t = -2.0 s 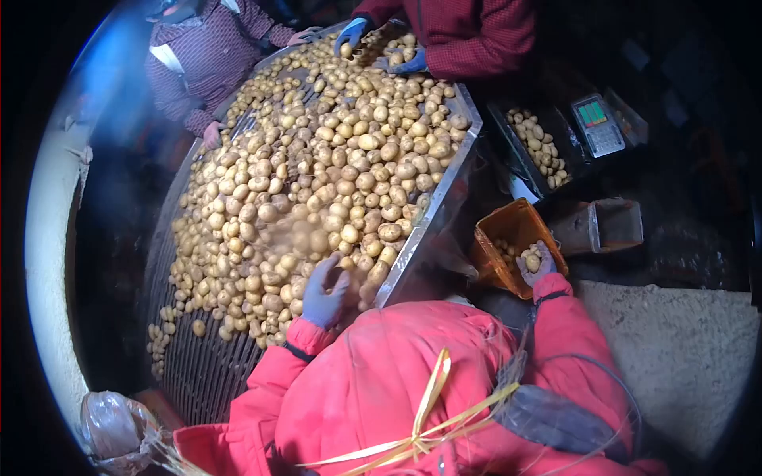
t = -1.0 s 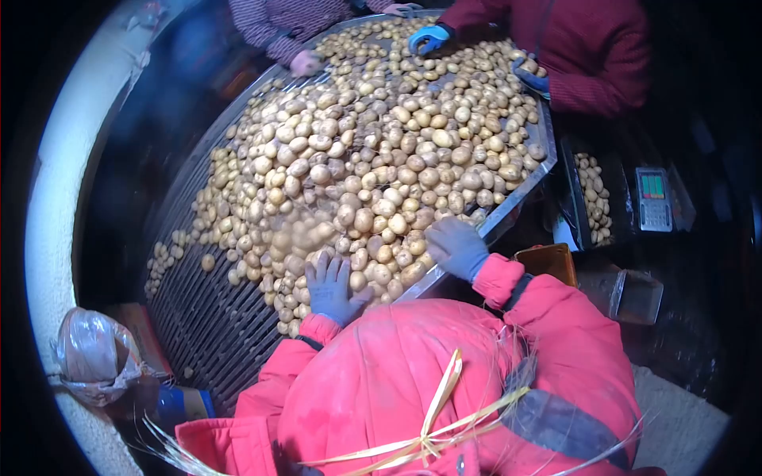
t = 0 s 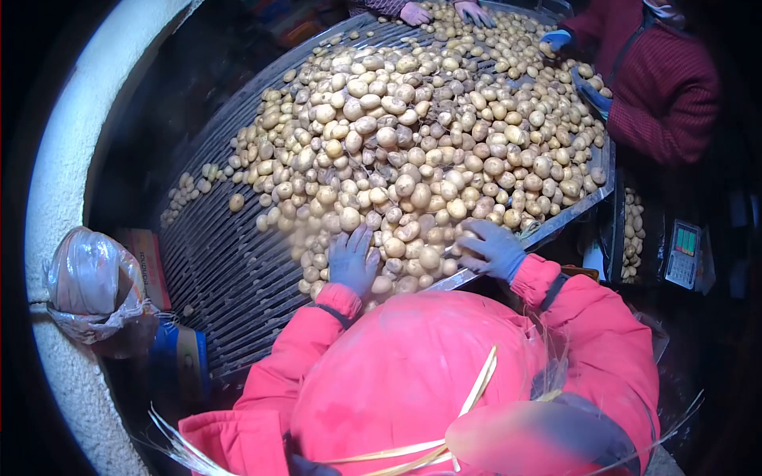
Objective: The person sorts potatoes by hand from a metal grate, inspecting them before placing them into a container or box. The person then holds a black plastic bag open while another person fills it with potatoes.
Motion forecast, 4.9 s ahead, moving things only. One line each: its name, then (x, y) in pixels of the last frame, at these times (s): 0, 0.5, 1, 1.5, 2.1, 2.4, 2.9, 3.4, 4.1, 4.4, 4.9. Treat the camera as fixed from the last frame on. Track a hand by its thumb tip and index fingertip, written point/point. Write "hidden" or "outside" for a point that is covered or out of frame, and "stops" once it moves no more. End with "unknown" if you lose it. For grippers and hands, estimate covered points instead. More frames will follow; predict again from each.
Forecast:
round yellow potato: hidden hidden hidden (317, 294) (317, 276) (389, 263) (547, 274) (614, 345) hidden hidden hidden
oval yellow potato: hidden hidden hidden hidden (400, 276) (414, 279) (546, 297) (606, 356) (610, 305) hidden hidden
left hand: (378, 253)/(370, 230) (374, 263)/(362, 239) (372, 277)/(366, 260) (307, 299)/(295, 287) (299, 281)/(310, 259) (359, 277)/(375, 255) (392, 241)/(395, 226) (412, 256)/(414, 232) unknown
right hand: (465, 260)/(462, 240) (459, 214)/(454, 199) (428, 232)/(422, 223) (399, 239)/(393, 231) (383, 255)/(378, 258) (396, 252)/(384, 249) (559, 278)/(549, 267) (626, 348)/(620, 345) (625, 302)/(617, 298) (635, 271)/(629, 263) (545, 211)/(551, 192)

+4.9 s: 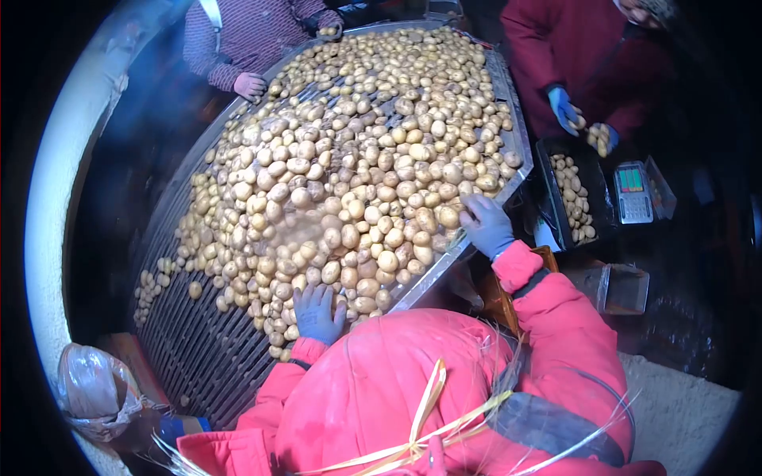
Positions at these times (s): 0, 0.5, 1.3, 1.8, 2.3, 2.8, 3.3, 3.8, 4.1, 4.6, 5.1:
handful of yellow potatoes: hidden hidden hidden hidden hidden hidden hidden (371, 196) (360, 234) (351, 258) (317, 223)
right hand: (463, 216)/(463, 195) (431, 188)/(437, 170) (439, 131)/(447, 128) (390, 259)/(385, 235) (398, 235)/(398, 215) (361, 221)/(363, 211) (386, 246)/(388, 227) (367, 171)/(360, 176) (354, 240)/(349, 225) (358, 273)/(349, 245) (319, 235)/(307, 210)

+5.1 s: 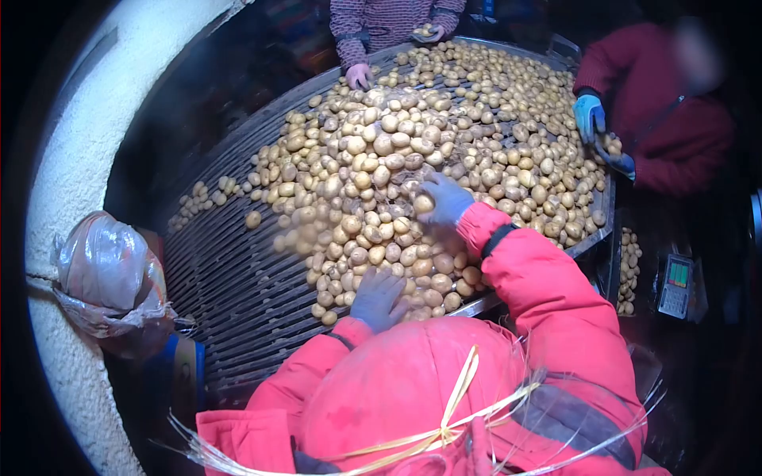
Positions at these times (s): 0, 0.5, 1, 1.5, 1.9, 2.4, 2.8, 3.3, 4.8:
handful of yellow potatoes: (424, 205) (427, 238) (444, 254) (575, 281) (585, 341) (578, 343) (637, 302) hidden hidden
right hand: (422, 217)/(418, 189) (431, 253)/(424, 226) (423, 260)/(424, 246) (597, 268)/(577, 262) (603, 339)/(594, 330) (595, 338)/(586, 333) (657, 306)/(646, 304) (529, 246)/(538, 224) (429, 182)/(432, 137)

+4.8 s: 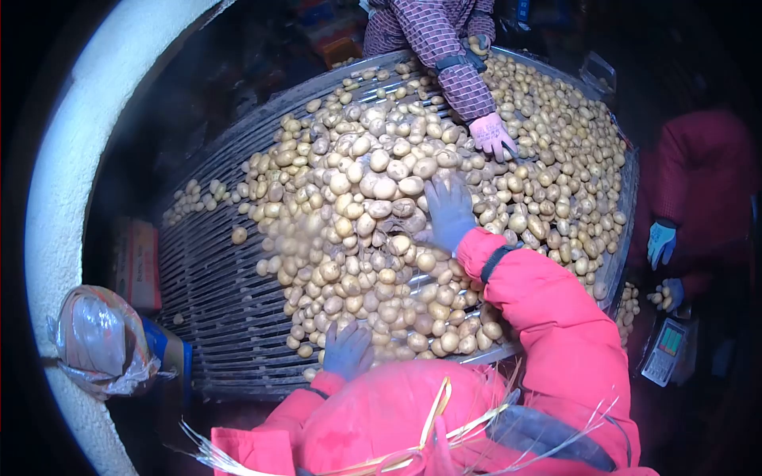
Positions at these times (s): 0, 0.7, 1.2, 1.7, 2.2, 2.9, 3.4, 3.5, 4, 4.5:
handful of brownish potatoes: hidden hidden hidden hidden (428, 209) (487, 208) (445, 205) (449, 211) (470, 231) (495, 255)
left hand: (369, 351)/(369, 335) (367, 352)/(367, 336) (370, 350)/(369, 332) (371, 349)/(368, 334) (371, 350)/(368, 333) (371, 350)/(368, 334) (370, 350)/(368, 334) (371, 350)/(368, 334) (395, 210)/(389, 178) (434, 231)/(432, 211)
right hand: (419, 233)/(429, 182) (454, 132)/(459, 113) (464, 151)/(462, 146) (430, 196)/(425, 187) (428, 218)/(429, 203) (484, 183)/(472, 194) (438, 204)/(444, 200) (434, 212)/(444, 209) (421, 238)/(430, 226) (472, 239)/(468, 236)

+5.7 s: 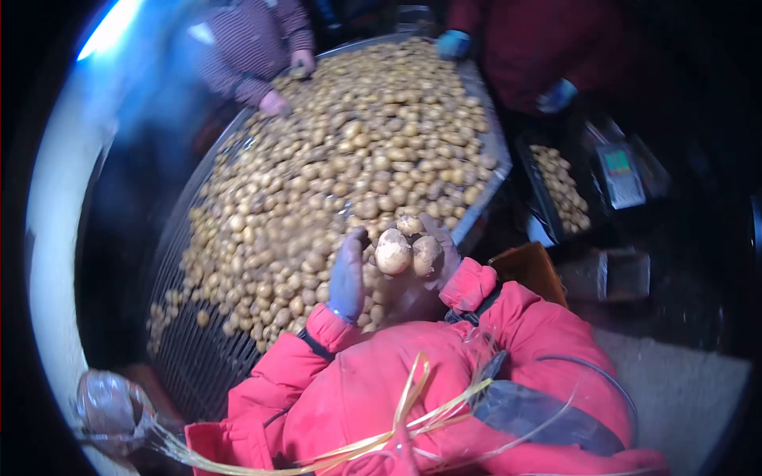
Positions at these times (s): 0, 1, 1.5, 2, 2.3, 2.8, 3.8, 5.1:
oblong yellow potato: hidden hidden hidden (316, 241) (339, 272) (374, 194) hidden hidden
left hand: (355, 245)/(362, 231) (358, 279)/(363, 269) (338, 324)/(314, 301) (332, 330)/(307, 315) (311, 325)/(288, 315) (291, 302)/(273, 292) (313, 310)/(305, 299) (313, 312)/(303, 300)
right hand: (431, 215)/(400, 224) (657, 279)/(649, 270) (485, 201)/(489, 183) (321, 260)/(311, 230) (349, 283)/(334, 271) (379, 209)/(372, 189) (353, 218)/(352, 212) (348, 283)/(334, 263)

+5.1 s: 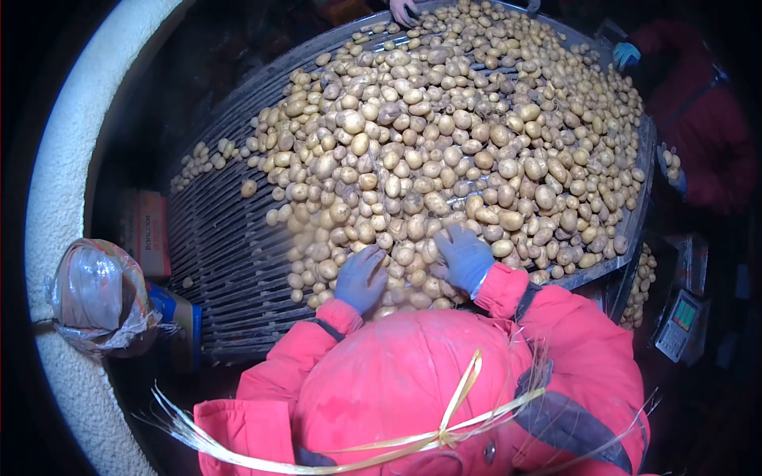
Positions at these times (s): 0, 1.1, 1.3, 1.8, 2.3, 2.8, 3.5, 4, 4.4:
dirty brown potato: hidden (491, 226) (483, 228) (480, 230) (441, 226) (453, 236) (473, 228) (465, 216) hidden
small sprouted potato: hidden hidden hidden (391, 189) (416, 213) hidden hidden hidden hidden
left hand: (385, 271)/(382, 252) (438, 240)/(442, 232) (386, 172)/(388, 162) (378, 182)/(383, 170) (399, 210)/(396, 201) (442, 248)/(450, 243) (428, 248)/(430, 241) (410, 223)/(415, 211) (389, 187)/(386, 173)
right hand: (439, 267)/(438, 238) (475, 236)/(470, 217) (468, 238)/(462, 218) (466, 240)/(458, 219) (423, 224)/(420, 207) (445, 239)/(439, 228) (474, 223)/(453, 215) (462, 188)/(452, 190) (434, 190)/(432, 186)

